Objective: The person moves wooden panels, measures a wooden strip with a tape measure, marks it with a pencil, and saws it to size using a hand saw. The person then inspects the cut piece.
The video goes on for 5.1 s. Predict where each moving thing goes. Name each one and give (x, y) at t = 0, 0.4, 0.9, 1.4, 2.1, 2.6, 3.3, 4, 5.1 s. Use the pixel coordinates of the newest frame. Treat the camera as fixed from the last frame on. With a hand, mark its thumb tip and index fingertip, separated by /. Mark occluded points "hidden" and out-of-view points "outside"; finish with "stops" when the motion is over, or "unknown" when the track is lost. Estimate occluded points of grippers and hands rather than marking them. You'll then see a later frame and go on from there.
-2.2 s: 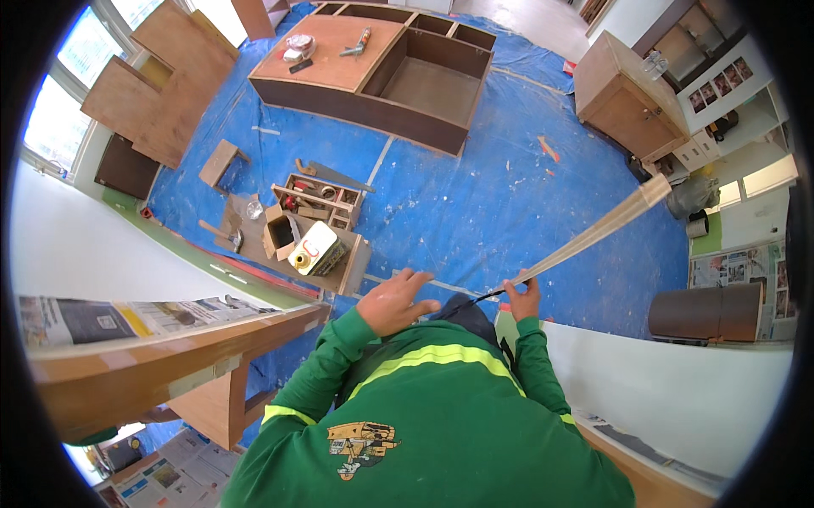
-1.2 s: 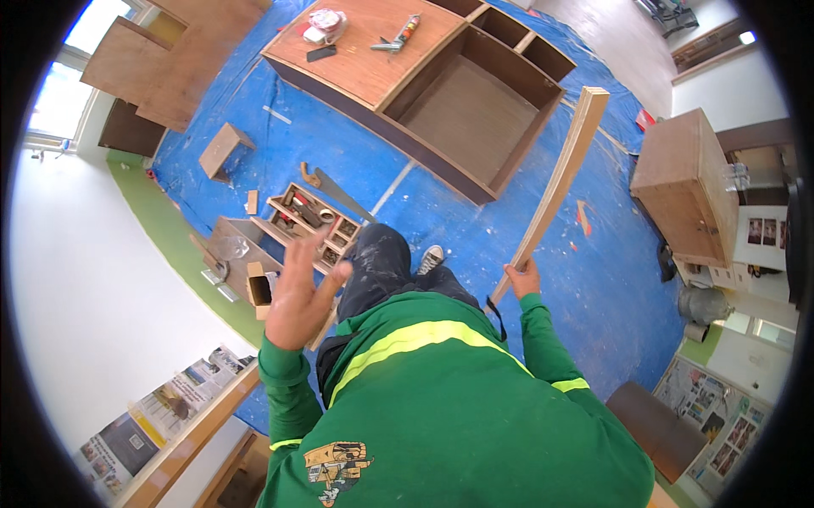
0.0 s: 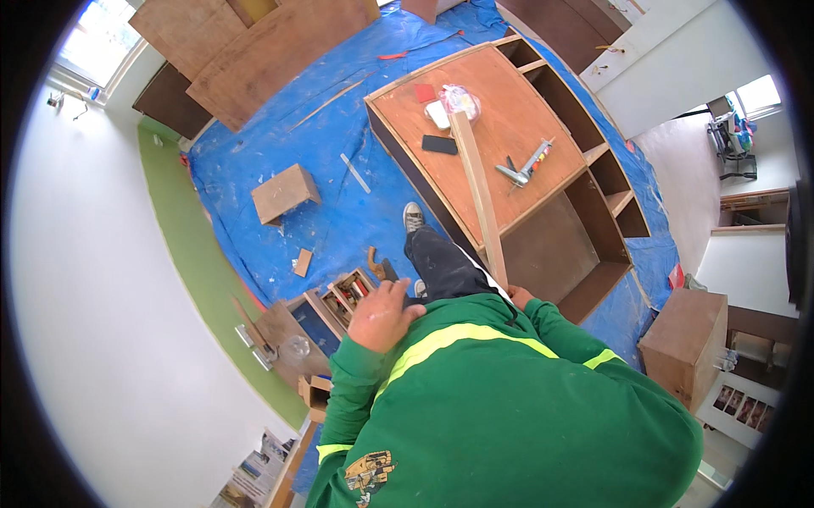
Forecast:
long pale wooden strip: (493, 248) (444, 228) (416, 166) (357, 147) (337, 167) (364, 151) (398, 141) (405, 146) (407, 158)
left hand: (421, 310)/(405, 280) (360, 220)/(355, 193) (376, 114)/(395, 93) (319, 126)/(372, 125) (332, 134)/(356, 146) (357, 128)/(377, 142) (391, 111)/(408, 113) (399, 112)/(414, 105) (400, 120)/(413, 111)
right hand: (499, 297)/(500, 296) (465, 277)/(476, 277) (414, 179)/(433, 177) (338, 145)/(360, 142) (323, 149)/(348, 148) (260, 243)/(272, 259) (321, 210)/(327, 218) (362, 204)/(368, 210) (354, 252)/(354, 259)

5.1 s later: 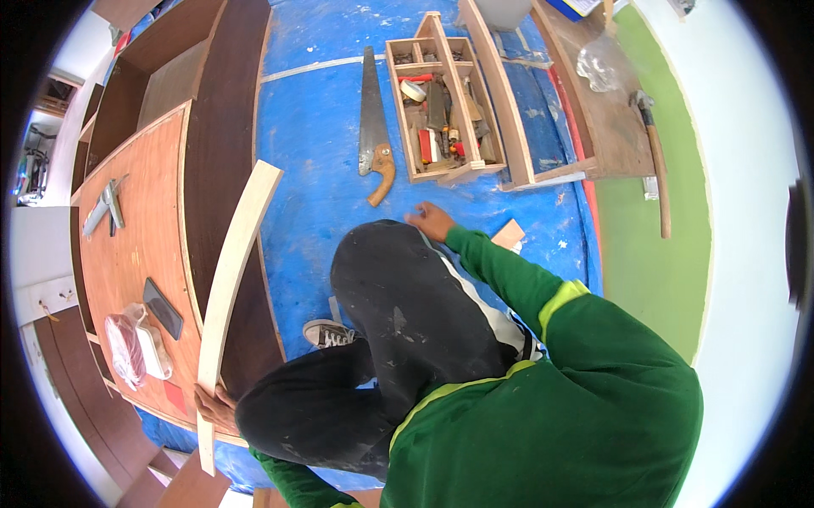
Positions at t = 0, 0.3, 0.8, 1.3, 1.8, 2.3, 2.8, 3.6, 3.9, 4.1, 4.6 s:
red tape measure: hidden hidden hidden hidden hidden (471, 147) (464, 163) (390, 343) (386, 343) (387, 356) (373, 353)
wooden toolbox with handle: (445, 107) (445, 107) (445, 107) (445, 107) (445, 107) (445, 107) (445, 107) (445, 107) (445, 105) (437, 112) (454, 158)
left hand: (214, 387)/(193, 386) (213, 389)/(192, 387) (213, 390)/(193, 390) (211, 387)/(191, 386) (211, 388)/(191, 388) (233, 427)/(226, 403) (349, 381)/(287, 291) (389, 354)/(366, 316) (384, 353)/(367, 309) (387, 363)/(367, 318) (371, 360)/(351, 319)
right hand: (406, 218)/(416, 210) (380, 186)/(393, 192) (414, 227)/(425, 226) (444, 215)/(449, 217) (462, 136)/(473, 153) (474, 134)/(480, 148) (476, 181)/(469, 179) (461, 167)/(476, 152) (445, 147)/(459, 141) (453, 161)/(458, 155) (471, 202)/(473, 206)

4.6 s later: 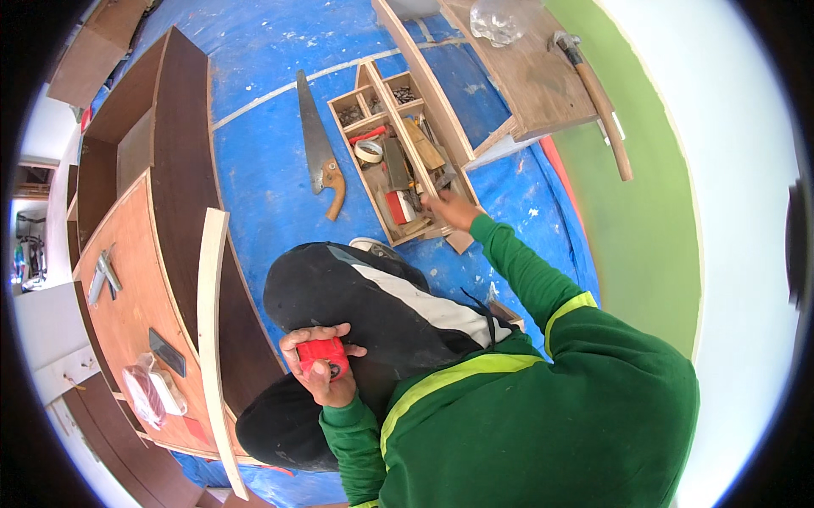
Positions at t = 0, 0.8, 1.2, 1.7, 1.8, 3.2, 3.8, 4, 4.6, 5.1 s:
red tape measure: (323, 357) (329, 347) (328, 343) (325, 342) (325, 343) (216, 375) (215, 378) (210, 386) (196, 387) (197, 386)
yellow pencil: hidden hidden hidden hidden hidden (206, 333) (215, 247) (223, 205) (189, 326) (189, 335)
left hand: (317, 362)/(302, 328) (339, 361)/(326, 326) (340, 359)/(327, 323) (338, 358)/(324, 322) (336, 358)/(324, 323) (223, 365)/(200, 345) (207, 361)/(212, 359) (200, 366)/(207, 372) (192, 374)/(199, 380) (192, 372)/(198, 376)
right hand: (426, 194)/(433, 197) (424, 115)/(429, 114) (427, 109)/(437, 111) (426, 114)/(434, 116) (424, 110)/(435, 110) (215, 355)/(224, 348) (175, 249)/(189, 254) (183, 193)/(190, 201) (192, 354)/(194, 336) (197, 354)/(199, 343)

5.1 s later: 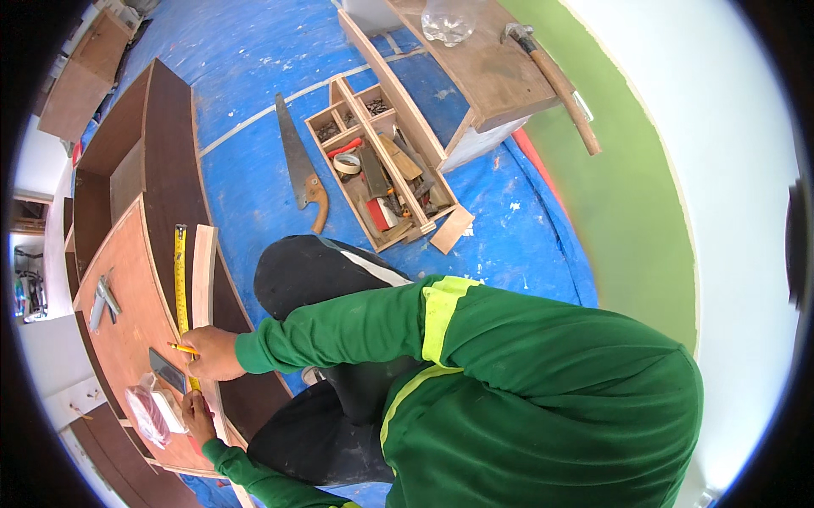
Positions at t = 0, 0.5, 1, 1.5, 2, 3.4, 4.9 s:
long pale wooden strip: (210, 387) (211, 388) (216, 384) (218, 385) (225, 379) stops
red tape measure: (200, 406) (200, 405) (202, 395) (205, 393) (206, 389) (208, 380) (208, 379)
yellow pencil: (186, 349) (186, 352) (207, 374) (211, 372) (210, 327) (183, 287) (189, 299)
left hand: (193, 392)/(200, 396) (196, 392)/(202, 398) (199, 386)/(203, 388) (204, 384)/(206, 386) (207, 380)/(209, 383) (209, 372)/(210, 376) (209, 372)/(211, 377)
right hand: (194, 367)/(195, 357) (197, 367)/(198, 361) (212, 384)/(211, 374) (216, 384)/(212, 373) (204, 342)/(213, 345) (184, 311)/(189, 307) (196, 321)/(200, 315)

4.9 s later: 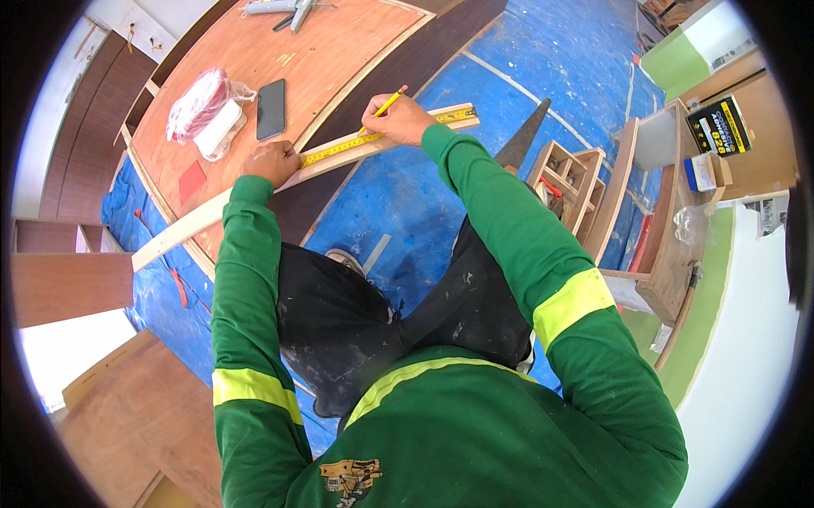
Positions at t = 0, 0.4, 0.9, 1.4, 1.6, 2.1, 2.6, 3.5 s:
red tape measure: (289, 159) (289, 158) (290, 157) (290, 157) (288, 157) (371, 162) (513, 223) (558, 277)
yellow pencil: (384, 108) (385, 107) (384, 107) (385, 106) (388, 95) (495, 83) (540, 246) (555, 276)
left hand: (300, 158)/(290, 161) (301, 158)/(290, 161) (302, 158)/(290, 161) (301, 157)/(291, 161) (301, 156)/(291, 159) (368, 165)/(362, 166) (477, 181)/(495, 172) (526, 262)/(522, 220)
right hand: (365, 124)/(369, 126) (365, 125)/(369, 127) (364, 123)/(368, 125) (364, 122)/(369, 124) (366, 102)/(368, 109) (465, 63)/(462, 60) (508, 246)/(536, 205) (548, 267)/(556, 262)

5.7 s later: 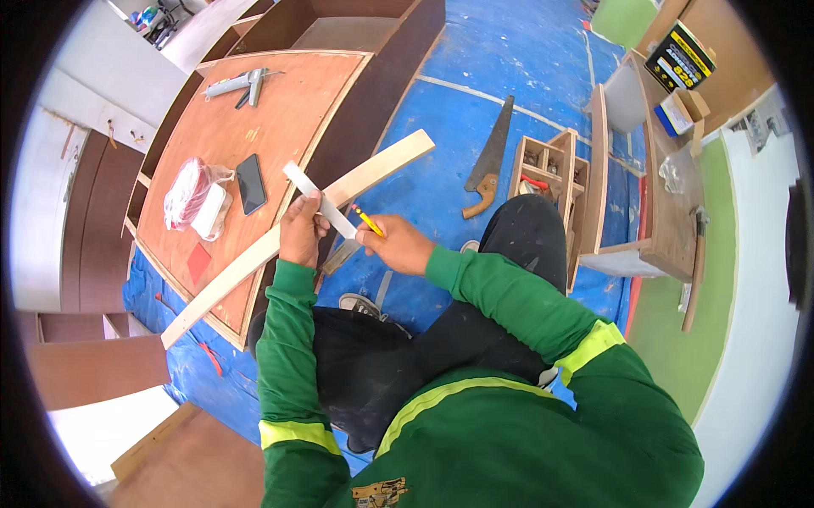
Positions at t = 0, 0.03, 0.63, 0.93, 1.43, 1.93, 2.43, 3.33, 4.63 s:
long pale wooden strip: (280, 236) (280, 236) (288, 226) (293, 217) (300, 211) (289, 215) (294, 221) (297, 219) (289, 226)
yellow pencil: (370, 222) (369, 220) (380, 186) (346, 191) (345, 186) (345, 195) (355, 192) (364, 186) (358, 183)
metal try square: (333, 216) (335, 215) (347, 183) (322, 182) (327, 177) (325, 174) (329, 183) (334, 176) (331, 174)
left hand: (314, 190)/(324, 195) (319, 191)/(326, 198) (329, 243)/(302, 180) (323, 236)/(304, 180) (333, 224)/(325, 184) (331, 223)/(318, 183) (335, 227)/(323, 181) (337, 223)/(331, 177) (341, 222)/(334, 176)
right hand: (361, 230)/(366, 239) (361, 231)/(365, 241) (369, 194)/(367, 204) (337, 199)/(338, 205) (340, 192)/(343, 199) (336, 198)/(336, 204) (345, 200)/(346, 210) (352, 188)/(355, 202) (348, 183)/(347, 174)

